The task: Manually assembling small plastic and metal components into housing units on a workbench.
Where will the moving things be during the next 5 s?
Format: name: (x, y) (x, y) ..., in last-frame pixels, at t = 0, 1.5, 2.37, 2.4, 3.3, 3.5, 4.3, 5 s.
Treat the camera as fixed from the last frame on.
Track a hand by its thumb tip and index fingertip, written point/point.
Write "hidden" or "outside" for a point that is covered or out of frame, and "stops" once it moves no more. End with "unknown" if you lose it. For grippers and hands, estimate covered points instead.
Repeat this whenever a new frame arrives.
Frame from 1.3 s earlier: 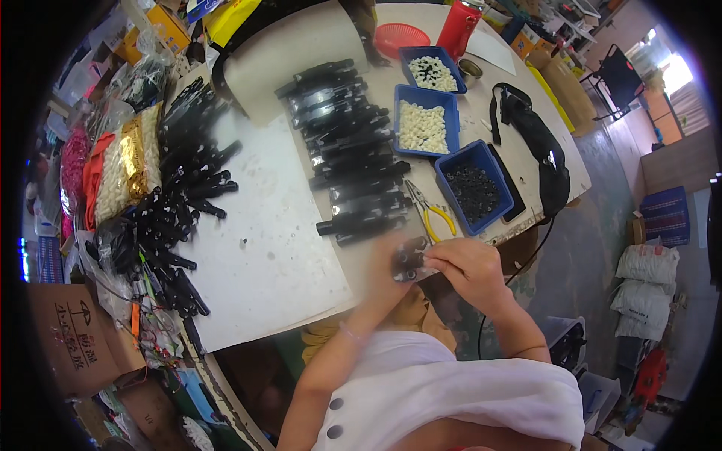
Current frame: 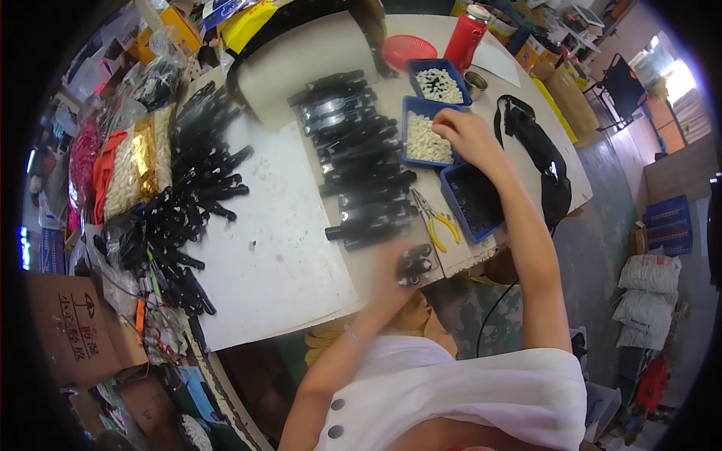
bundle of black plastic housings: (413, 266) (418, 278) (411, 267) (411, 267) (406, 272) (403, 281) (410, 267) (412, 268)
right hand: (435, 133)/(435, 129) (440, 273)/(442, 267) (445, 232)/(437, 217) (441, 241)/(434, 227) (426, 269)/(424, 260) (420, 286)/(418, 275) (435, 125)/(440, 125) (426, 283)/(424, 279)

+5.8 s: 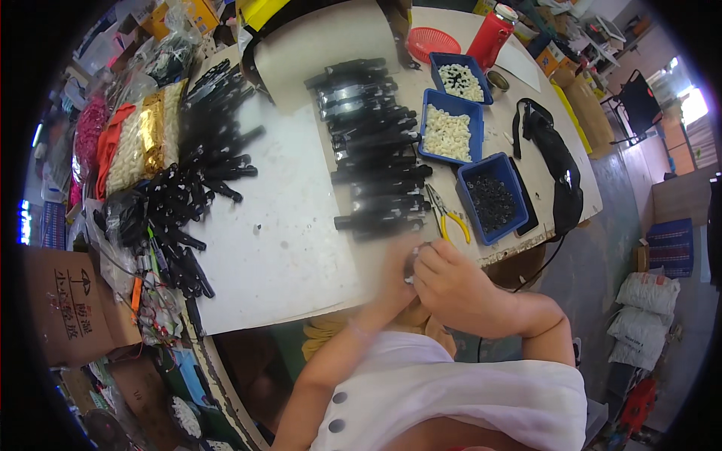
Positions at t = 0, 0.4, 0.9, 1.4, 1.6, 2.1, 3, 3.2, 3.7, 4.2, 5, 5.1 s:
bundle of black plastic housings: (413, 265) (428, 191) (414, 174) (383, 182) (383, 182) hidden hidden hidden hidden hidden hidden hidden
bundle of black plastic housings: hidden hidden hidden hidden hidden (240, 180) (259, 199) (225, 205) (235, 214) (236, 215) (262, 252) (271, 258)
single black plastic housing: hidden hidden hidden hidden hidden (251, 156) (251, 156) (286, 146) (267, 169) (251, 214) stops
left hand: (428, 270)/(419, 240) (410, 216)/(417, 176) (425, 210)/(435, 162) (212, 154)/(213, 133) (206, 153)/(202, 138) (246, 194)/(236, 165) (253, 207)/(245, 181) (250, 205)/(228, 189) (255, 213)/(235, 199) (250, 226)/(236, 217) (291, 243)/(251, 229) (297, 247)/(259, 236)
right hand: (433, 291)/(433, 278) (434, 271)/(446, 271) (421, 264)/(431, 265) (396, 272)/(405, 271) (379, 274)/(389, 272) (372, 279)/(379, 275) (323, 240)/(329, 234) (305, 145)/(304, 143) (283, 160)/(285, 151) (232, 279)/(204, 272) (277, 241)/(273, 232) (287, 254)/(278, 240)

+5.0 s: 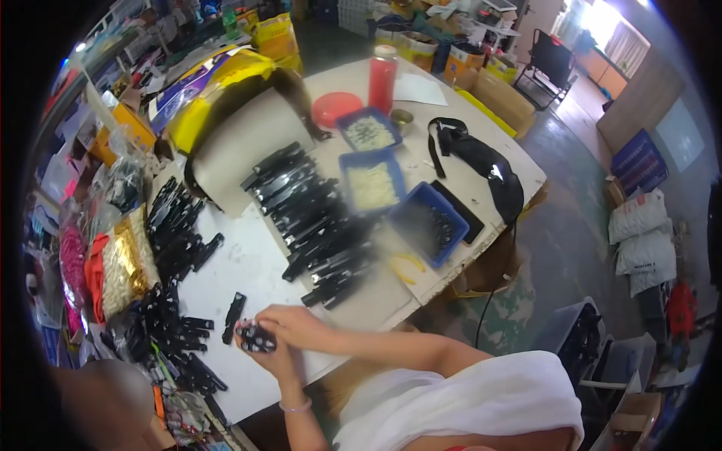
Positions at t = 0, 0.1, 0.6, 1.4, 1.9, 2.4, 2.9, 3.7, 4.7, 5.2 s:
bundle of black plastic housings: (256, 337) (265, 340) (293, 355) (395, 311) (399, 308) (400, 309) (408, 308) (410, 310) (410, 310) (402, 311)
left hand: (278, 324)/(241, 321) (285, 326)/(250, 325) (313, 339)/(280, 335) (406, 309)/(385, 288) (411, 309)/(389, 287) (411, 310)/(391, 283) (412, 316)/(396, 285) (414, 321)/(399, 286) (414, 320)/(397, 286) (407, 310)/(392, 285)
right hand: (265, 325)/(259, 319) (277, 333)/(266, 324) (456, 229)/(457, 221) (455, 227)/(455, 222) (431, 260)/(432, 253) (410, 292)/(404, 282) (423, 284)/(410, 284) (419, 283)/(405, 279) (425, 271)/(417, 280) (420, 290)/(411, 291)

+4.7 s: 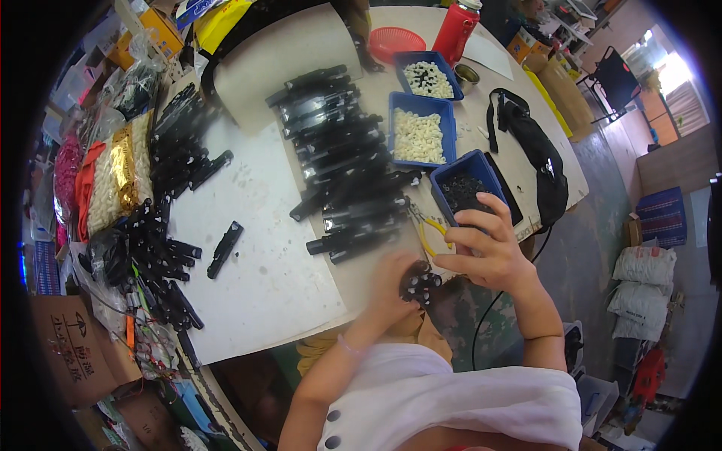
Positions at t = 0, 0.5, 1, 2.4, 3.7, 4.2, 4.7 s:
right hand: (455, 250)/(445, 258) (442, 269)/(433, 268) (522, 195)/(524, 185) (442, 281)/(439, 275) (499, 209)/(502, 202) (495, 209)/(496, 203) (493, 207)/(495, 202)

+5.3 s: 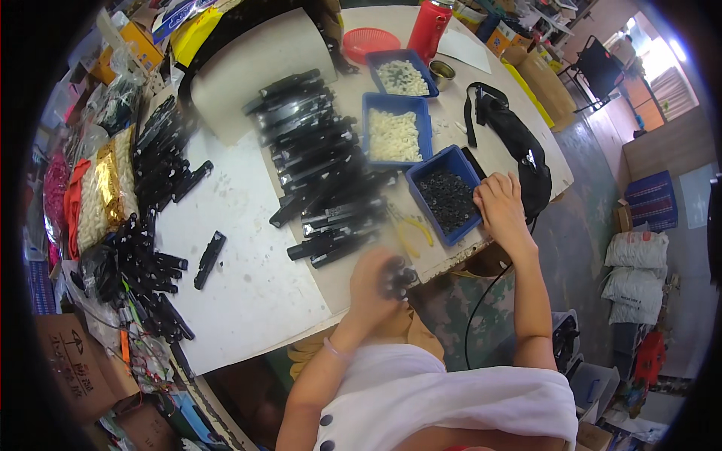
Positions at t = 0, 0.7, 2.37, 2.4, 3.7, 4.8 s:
right hand: (477, 198)/(479, 193) (420, 288)/(408, 279) (427, 277)/(415, 287) (428, 278)/(414, 288) (472, 205)/(473, 200) (413, 277)/(403, 268)

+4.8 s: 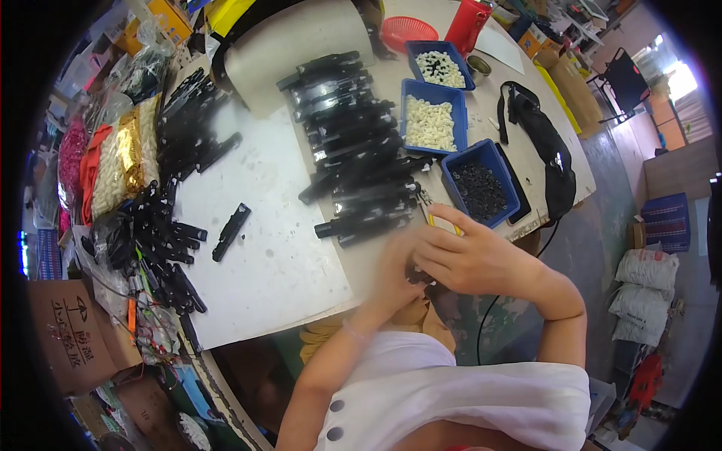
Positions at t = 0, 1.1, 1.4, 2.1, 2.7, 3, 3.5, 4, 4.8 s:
right hand: (443, 264)/(434, 254) (467, 149)/(463, 142) (432, 137)/(437, 133) (423, 265)/(432, 253) (439, 274)/(436, 262) (412, 235)/(416, 227) (442, 124)/(442, 121) (457, 188)/(434, 189) (434, 260)/(432, 247)

